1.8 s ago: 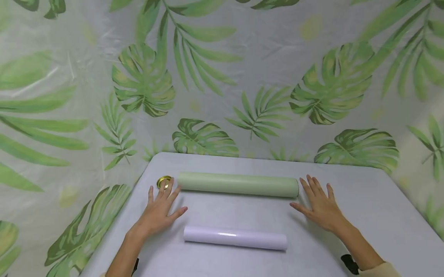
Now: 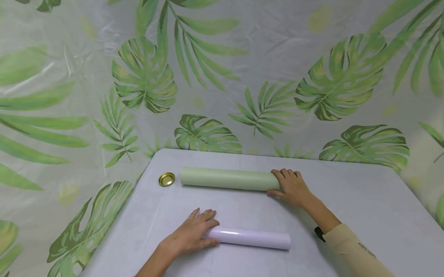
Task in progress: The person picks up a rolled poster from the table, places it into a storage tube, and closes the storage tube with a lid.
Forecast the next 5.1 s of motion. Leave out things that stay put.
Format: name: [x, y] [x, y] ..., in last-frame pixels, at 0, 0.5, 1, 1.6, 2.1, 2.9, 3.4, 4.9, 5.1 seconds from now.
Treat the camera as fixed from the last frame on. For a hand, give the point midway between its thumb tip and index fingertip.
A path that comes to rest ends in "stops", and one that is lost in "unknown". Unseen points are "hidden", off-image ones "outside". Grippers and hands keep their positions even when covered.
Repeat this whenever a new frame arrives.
rolled lavender poster: [239, 236] [231, 230] [226, 223] [224, 216] [204, 202] [176, 193] [174, 189] [186, 194] [186, 195]
light green storage tube: [241, 180] [241, 180] [240, 179] [241, 179] [257, 175] [297, 181] [293, 186] [282, 189] [278, 191]
left hand: [222, 231] [215, 228] [210, 224] [209, 215] [191, 203] [161, 197] [160, 194] [176, 194] [179, 195]
right hand: [272, 181] [272, 181] [271, 181] [272, 180] [295, 177] [337, 186] [335, 191] [322, 191] [317, 193]

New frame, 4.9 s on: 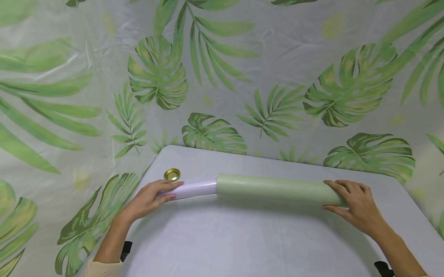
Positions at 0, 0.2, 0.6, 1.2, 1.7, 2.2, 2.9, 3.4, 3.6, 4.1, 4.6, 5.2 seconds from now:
rolled lavender poster: [193, 189] [193, 190] [193, 192] [193, 193] [192, 193] [189, 193] [183, 188] [183, 188] [184, 189] [186, 190] [191, 191] [195, 191]
light green storage tube: [287, 190] [283, 191] [278, 193] [269, 194] stops
left hand: [183, 189] [185, 190] [189, 191] [196, 192] [198, 193] [198, 192] [175, 174] [172, 179] [174, 180] [178, 182] [189, 186] [195, 187]
right hand: [326, 195] [322, 196] [316, 197] [309, 195] [307, 195] [308, 194] [312, 194] [313, 194] [312, 194] stops

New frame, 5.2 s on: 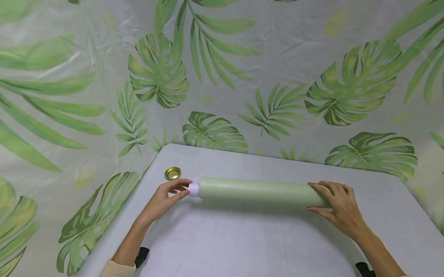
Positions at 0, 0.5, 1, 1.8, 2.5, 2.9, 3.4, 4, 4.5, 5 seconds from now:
left hand: [195, 186] [199, 187] [202, 190] [194, 186] [170, 175] [173, 173] [176, 172] [178, 169] [177, 166] [184, 170]

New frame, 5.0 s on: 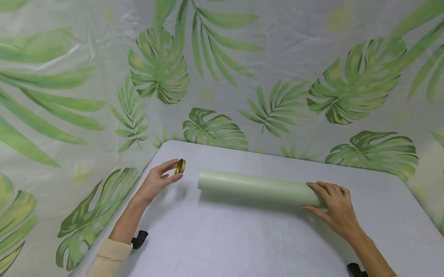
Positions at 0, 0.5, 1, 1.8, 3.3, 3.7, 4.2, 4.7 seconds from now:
light green storage tube: [268, 189] [267, 188] [264, 187] hidden [262, 188] stops
round gold lid: [180, 168] [187, 171] [193, 175] [194, 176] hidden hidden hidden hidden
left hand: [184, 167] [191, 170] [198, 174] [199, 174] [201, 172] [200, 174] [205, 176] [209, 181]

